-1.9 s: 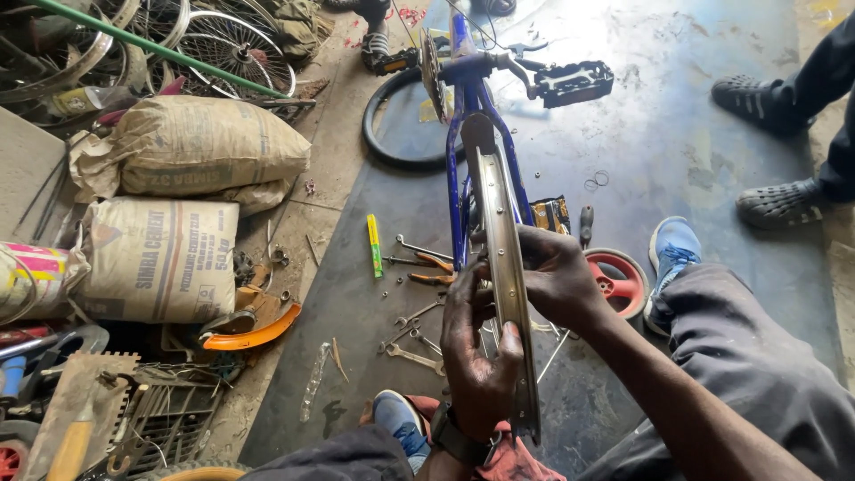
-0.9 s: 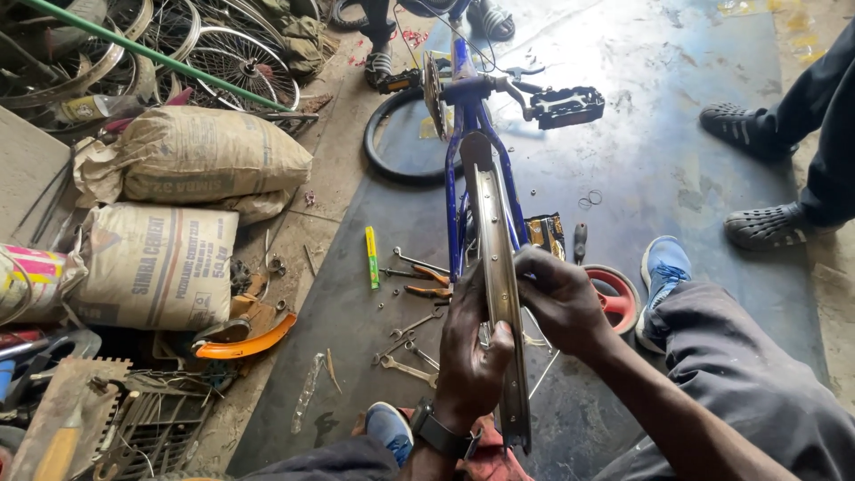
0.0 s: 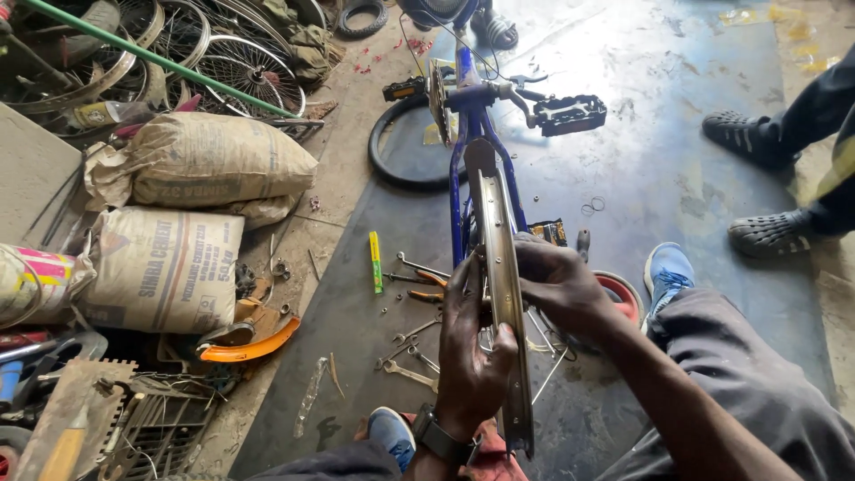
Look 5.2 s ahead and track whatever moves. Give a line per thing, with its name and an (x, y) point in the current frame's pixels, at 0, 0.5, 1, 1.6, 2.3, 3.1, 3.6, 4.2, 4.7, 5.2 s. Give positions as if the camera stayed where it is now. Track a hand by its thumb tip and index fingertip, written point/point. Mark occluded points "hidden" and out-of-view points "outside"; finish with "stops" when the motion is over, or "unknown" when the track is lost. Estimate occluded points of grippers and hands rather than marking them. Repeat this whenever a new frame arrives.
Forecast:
silver spoked bicycle wheel without tire: (502, 291) (504, 288) (503, 292) (503, 301) (505, 326) (504, 345) (512, 329) (539, 301) (544, 298) (536, 301)
left hand: (502, 333)/(483, 254) (499, 330)/(486, 272) (504, 318)/(504, 254) (499, 323)/(480, 265) (503, 313)/(497, 257) (502, 354)/(474, 291) (506, 355)/(480, 273) (510, 284)/(496, 231) (506, 281)/(492, 236) (517, 280)/(498, 230)
right hand: (497, 282)/(482, 251) (488, 273)/(521, 278) (504, 289)/(508, 285) (487, 275)/(508, 274) (499, 272)/(500, 250) (512, 294)/(511, 285) (512, 298)/(505, 294) (519, 234)/(522, 230) (518, 230)/(517, 218) (522, 228)/(509, 216)

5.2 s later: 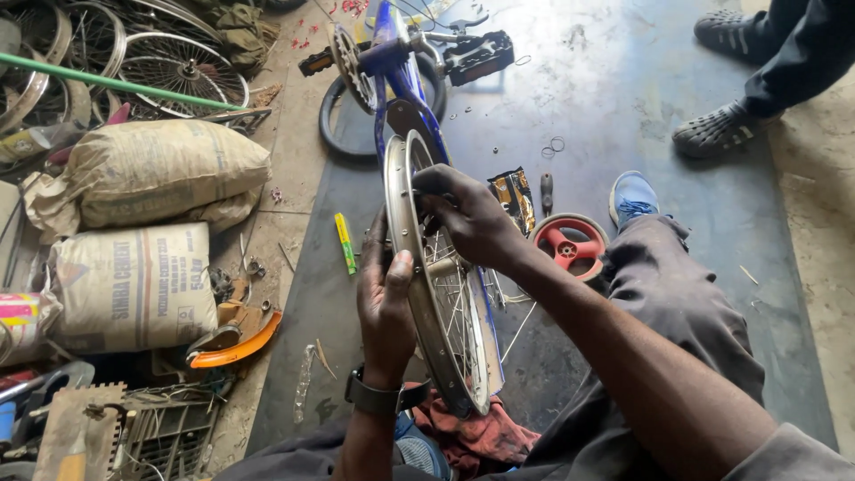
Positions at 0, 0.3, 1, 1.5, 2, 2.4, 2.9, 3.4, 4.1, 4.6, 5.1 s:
silver spoked bicycle wheel without tire: (436, 271) (429, 276) (449, 253) (452, 250) (449, 252) (430, 261) (400, 263) (393, 273) (385, 293) stops
small metal spoke wrench: (420, 193) (421, 192) (422, 190) (422, 170) (417, 174) hidden hidden hidden hidden hidden hidden
left hand: (408, 255)/(389, 205) (402, 261)/(385, 213) (414, 251)/(403, 211) (401, 206)/(390, 171) (403, 212)/(396, 182) (401, 242)/(390, 204) (394, 285)/(389, 250) (387, 285)/(378, 237) (383, 307)/(369, 257) (387, 301)/(373, 257) (386, 312)/(364, 265)
right hand: (425, 197)/(409, 186) (424, 201)/(408, 189) (425, 199)/(417, 183) (425, 176)/(414, 163) (421, 180)/(406, 168) (410, 214)/(413, 193) (381, 252)/(386, 193) (409, 249)/(404, 228) (381, 266)/(393, 214) (420, 262)/(404, 247) (381, 257)/(393, 226)

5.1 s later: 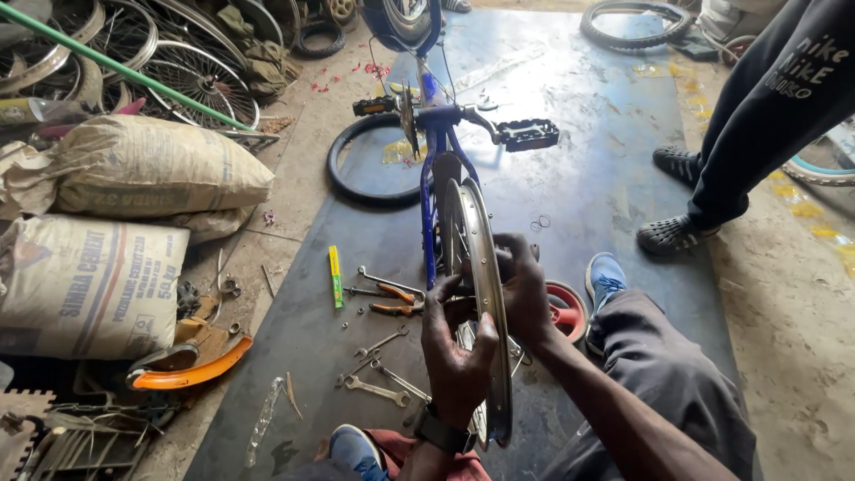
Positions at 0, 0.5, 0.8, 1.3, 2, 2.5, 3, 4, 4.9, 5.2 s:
right hand: (465, 275)/(484, 250) (499, 279)/(492, 266) (501, 286)/(504, 283) (791, 63)/(827, 41) (544, 196)/(570, 204) (487, 260)/(496, 240) (492, 262)/(501, 253) (488, 277)/(491, 240) (494, 295)/(489, 263) (492, 290)/(494, 256)

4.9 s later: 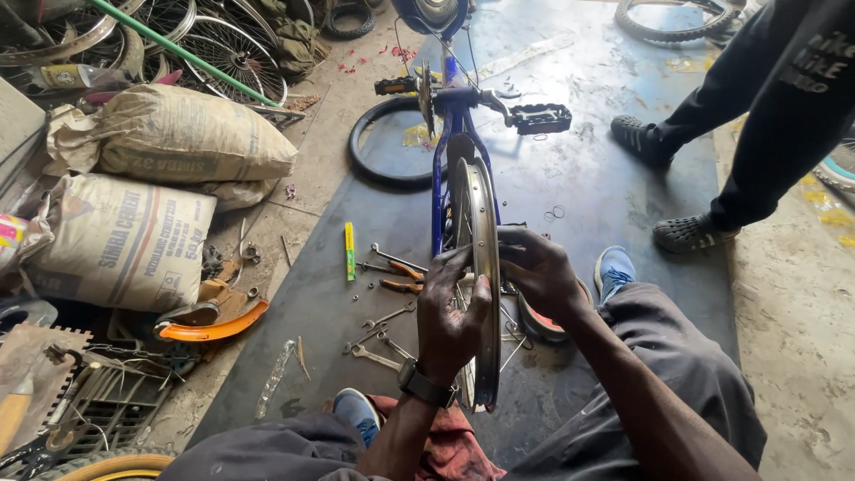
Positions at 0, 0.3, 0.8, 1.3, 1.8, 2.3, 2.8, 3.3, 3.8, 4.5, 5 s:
silver spoked bicycle wheel without tire: (478, 274) (482, 274) (483, 255) (479, 260) (482, 268) (479, 266) (480, 266) (480, 269) (477, 269) (480, 266) (483, 271)
left hand: (482, 280)/(477, 245) (486, 275)/(476, 241) (482, 272)/(481, 245) (478, 262)/(467, 217) (483, 281)/(458, 236) (487, 286)/(469, 226) (482, 283)/(469, 240) (479, 284)/(470, 228) (485, 300)/(458, 228) (480, 274)/(476, 221) (481, 275)/(480, 226)
right hand: (486, 265)/(485, 234) (486, 260)/(490, 229) (487, 258)/(478, 232) (546, 202)/(547, 182) (451, 249)/(466, 230) (479, 251)/(473, 223) (471, 251)/(477, 243) (479, 252)/(482, 245) (455, 248)/(466, 231) (485, 267)/(489, 274) (479, 284)/(474, 270)

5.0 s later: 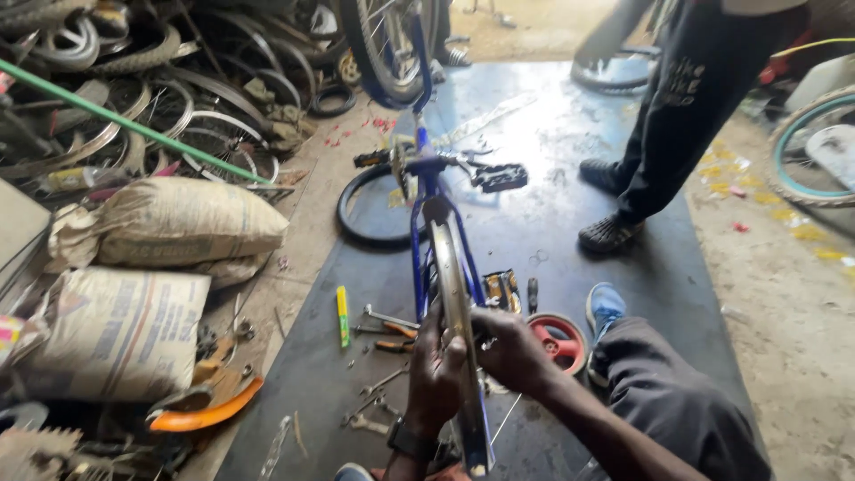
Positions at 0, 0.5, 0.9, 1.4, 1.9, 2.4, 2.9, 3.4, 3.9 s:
silver spoked bicycle wheel without tire: (458, 334) (450, 332) (458, 322) (461, 321) (461, 320) (455, 316) stops
left hand: (456, 339)/(451, 292) (453, 344)/(444, 300) (460, 334)/(444, 296) (461, 329)/(447, 295) (464, 332)/(436, 291) (461, 337)/(426, 285) (458, 336)/(436, 290) (453, 346)/(441, 294) (451, 342)/(444, 297)
right hand: (458, 347)/(451, 334) (483, 299)/(462, 281) (458, 278)/(450, 268) (469, 298)/(455, 283) (444, 290)/(450, 268) (452, 306)/(452, 276) (446, 303)/(467, 287) (441, 311)/(434, 284) (466, 310)/(466, 302)

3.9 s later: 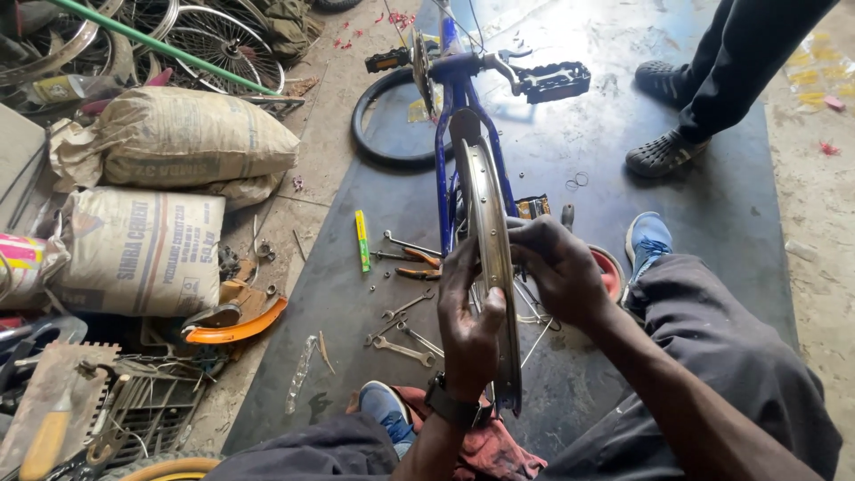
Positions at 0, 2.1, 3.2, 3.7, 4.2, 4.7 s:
silver spoked bicycle wheel without tire: (493, 267) (493, 238) (479, 281) (494, 276) (494, 280) (495, 287)
left hand: (494, 295)/(485, 238) (563, 316)/(548, 240) (488, 319)/(463, 240) (497, 300)/(483, 240) (501, 313)/(488, 261) (507, 336)/(508, 296)
right hand: (510, 252)/(510, 243) (592, 164)/(607, 143) (494, 267)/(483, 225) (491, 264)/(488, 235) (499, 264)/(503, 255) (535, 250)/(533, 243)

